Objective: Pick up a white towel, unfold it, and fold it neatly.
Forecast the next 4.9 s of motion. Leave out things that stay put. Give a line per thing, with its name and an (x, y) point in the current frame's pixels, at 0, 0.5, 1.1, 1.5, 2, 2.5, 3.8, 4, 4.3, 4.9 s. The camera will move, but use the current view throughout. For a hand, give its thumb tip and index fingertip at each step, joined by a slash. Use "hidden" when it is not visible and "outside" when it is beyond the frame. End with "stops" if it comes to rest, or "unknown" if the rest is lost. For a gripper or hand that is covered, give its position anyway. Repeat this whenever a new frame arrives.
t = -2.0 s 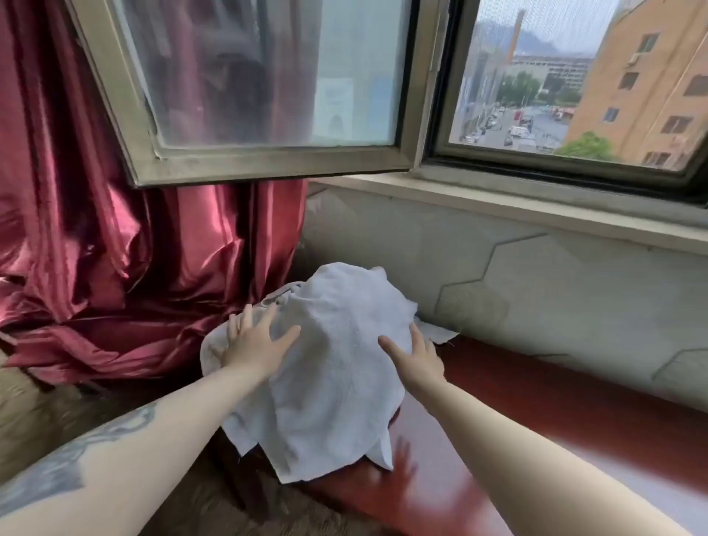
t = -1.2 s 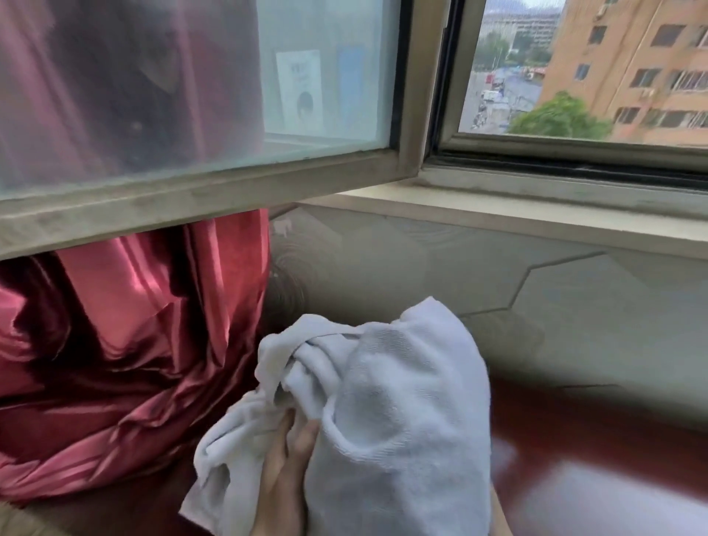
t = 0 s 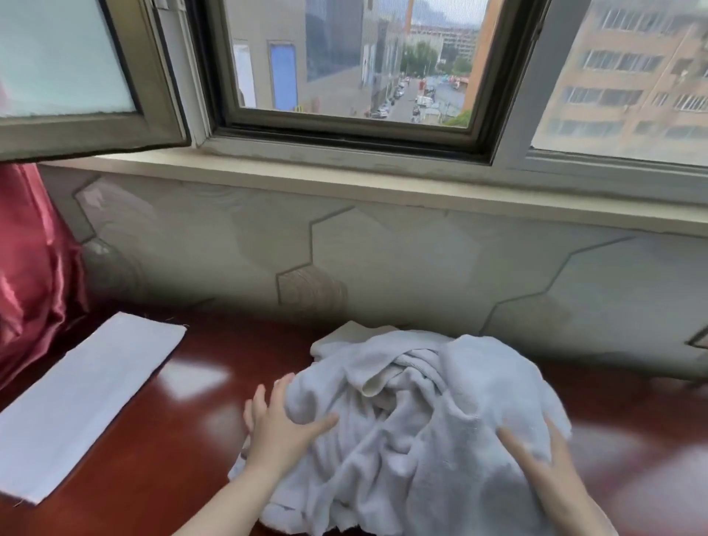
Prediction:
white towel: hidden (309, 418) (469, 452) (478, 478) (504, 475) (585, 488) (633, 490) (609, 464) (545, 513) (517, 511)
crumpled pile of white towels: (409, 431) (225, 382) (283, 426) stops
left hand: (344, 420)/(301, 379) (267, 329)/(261, 314) (390, 450)/(380, 363) (461, 528)/(419, 411) (448, 339)/(478, 358) (577, 379)/(528, 346) (542, 311)/(574, 278) (453, 297)/(478, 269) (422, 371)/(431, 370) (407, 516)/(402, 510)
right hand: (498, 426)/(528, 396) (358, 390)/(346, 419) (419, 445)/(452, 400) (523, 473)/(531, 479) (586, 387)/(634, 328) outside outside outside (681, 465)/outside outside

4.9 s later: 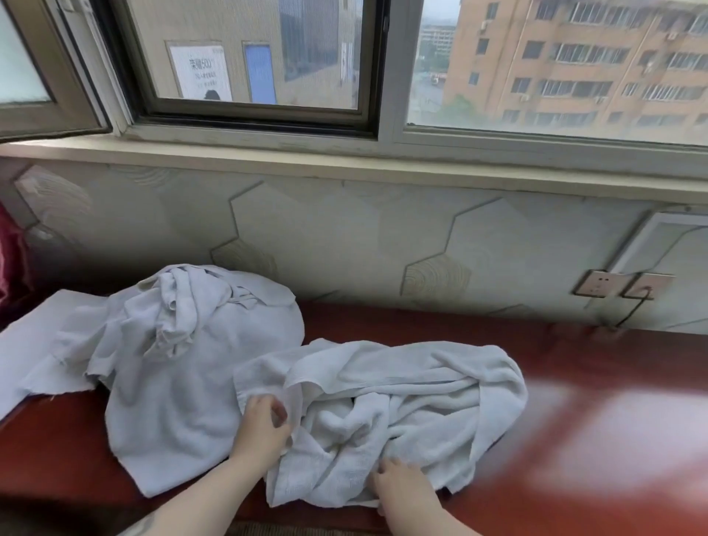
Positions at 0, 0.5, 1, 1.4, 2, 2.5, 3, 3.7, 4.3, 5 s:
white towel: (382, 414) (383, 403) (391, 406) (398, 388) (383, 425) (385, 424) (388, 428) (379, 419) (323, 414) (378, 435)
left hand: (289, 422)/(282, 416) (287, 371)/(284, 386) (368, 332)/(356, 267) (397, 306)/(398, 317) (365, 315)/(364, 305) (336, 320)/(347, 317) (367, 323)/(394, 329) (347, 283)/(367, 299) (160, 262)/(178, 258) (270, 350)/(282, 358)
right hand: outside/(386, 505) (368, 424)/(356, 425) (438, 248)/(439, 262) (436, 280)/(459, 251) (438, 315)/(440, 321) (416, 343)/(415, 332) (375, 328)/(383, 345) (373, 344)/(373, 330) (447, 444)/(479, 390) (514, 454)/(517, 437)

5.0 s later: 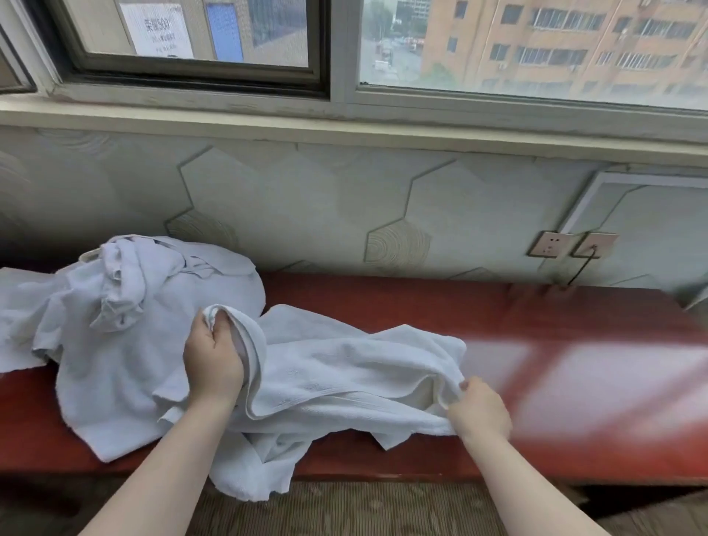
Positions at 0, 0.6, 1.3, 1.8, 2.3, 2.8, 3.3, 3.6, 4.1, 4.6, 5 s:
white towel: (326, 387) (304, 381) (307, 388) (314, 389) (322, 393) (330, 403) (329, 395) (322, 394) (304, 401) (292, 388) (310, 379)
left hand: (213, 311)/(226, 319) (76, 322)/(81, 313) (112, 299)/(108, 289) (125, 293)/(126, 282) (131, 290)/(138, 283) (200, 295)/(213, 290) (208, 295)/(213, 287) (271, 265)/(276, 271) (326, 313)/(330, 301) (335, 289)/(338, 285) (329, 278)/(337, 273)
right hand: (456, 398)/(461, 383) (535, 363)/(534, 355) (490, 421)/(485, 417) (466, 437)/(469, 439) (433, 449)/(440, 432) (437, 461)/(456, 431) (516, 402)/(512, 382) (434, 316)/(431, 314) (343, 295)/(336, 299) (358, 338)/(350, 331) (359, 476)/(351, 431)

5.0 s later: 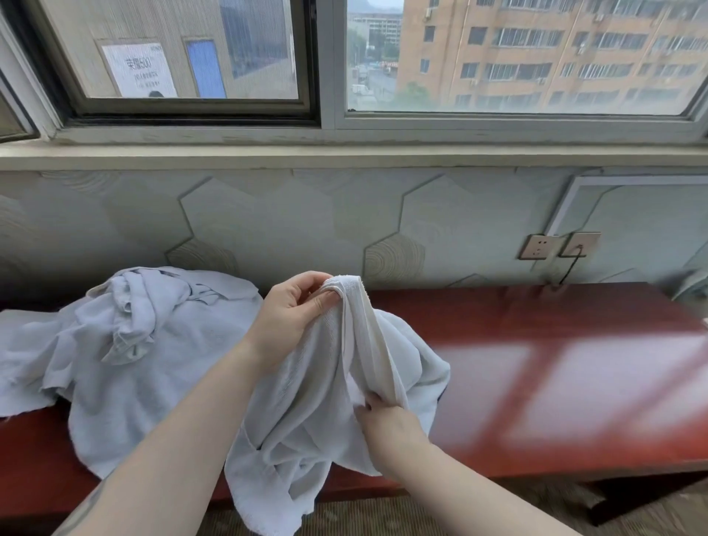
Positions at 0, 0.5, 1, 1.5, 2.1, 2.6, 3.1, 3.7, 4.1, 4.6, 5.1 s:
white towel: (326, 392) (314, 378) (308, 363) (259, 358) outside hidden hidden hidden hidden hidden hidden
left hand: (340, 293)/(347, 287) (291, 254)/(298, 250) (232, 216)/(237, 217) (139, 233)/(185, 232) unknown
right hand: (381, 486)/(369, 443) (358, 414)/(371, 420) (366, 420)/(377, 407) (413, 317)/(411, 313) outside unknown

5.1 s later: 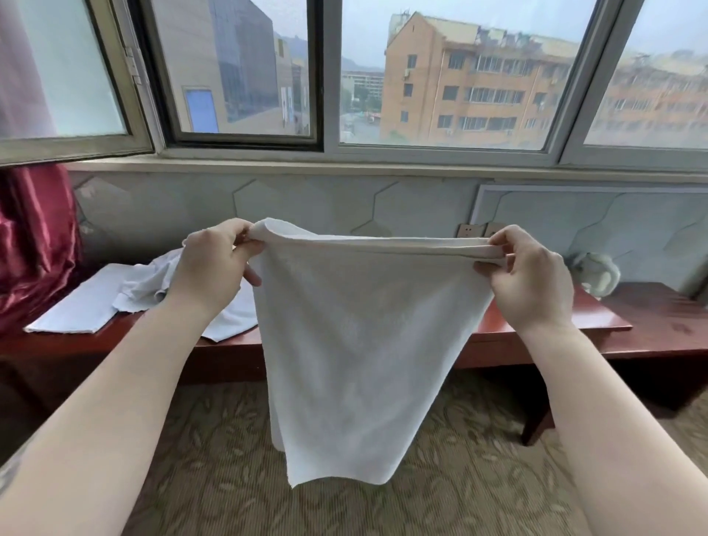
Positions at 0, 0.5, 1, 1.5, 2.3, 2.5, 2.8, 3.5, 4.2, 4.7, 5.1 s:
white towel: (360, 354) (371, 345) (406, 276) (386, 261) (377, 277) (378, 279) (375, 266) (379, 280) stops
left hand: (260, 239)/(265, 241) (293, 212)/(296, 213) (346, 209)/(342, 203) (340, 198)/(338, 195) (339, 245)/(340, 245) (348, 256)/(345, 256) (375, 254)/(372, 254) (356, 257)/(355, 257) (342, 260)/(343, 258) (341, 253)/(342, 257) (338, 253)/(338, 259)
right hand: (484, 263)/(487, 250) (496, 237)/(490, 224) (486, 211)/(481, 206) (433, 208)/(430, 205) (414, 246)/(413, 245) (404, 253)/(411, 244) (385, 263)/(377, 247) (399, 261)/(392, 258) (406, 266)/(405, 261) (409, 261)/(410, 262) (413, 259)/(413, 263)

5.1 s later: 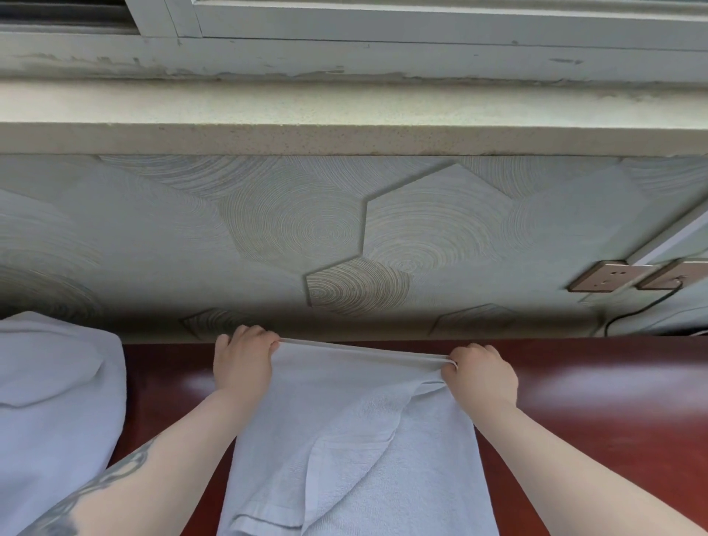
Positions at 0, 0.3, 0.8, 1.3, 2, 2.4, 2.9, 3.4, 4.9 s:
white towel: (356, 442) (356, 447) (360, 457) (345, 478) (344, 442) (348, 435) (363, 437) (360, 437) (350, 465)
left hand: (268, 336)/(272, 342) (262, 351)/(265, 318) (352, 503)/(339, 406) (295, 408)/(285, 400) (282, 341)/(274, 354) (293, 340)/(297, 331) (282, 322)/(277, 334) (280, 322)/(285, 320) (276, 344)/(274, 328)
right hand: (459, 361)/(455, 365) (444, 353)/(447, 348) (378, 414)/(369, 397) (349, 414)/(344, 390) (352, 386)/(348, 343) (356, 349)/(366, 346) (407, 351)/(422, 346) (427, 360)/(426, 355) (406, 391)/(410, 369)

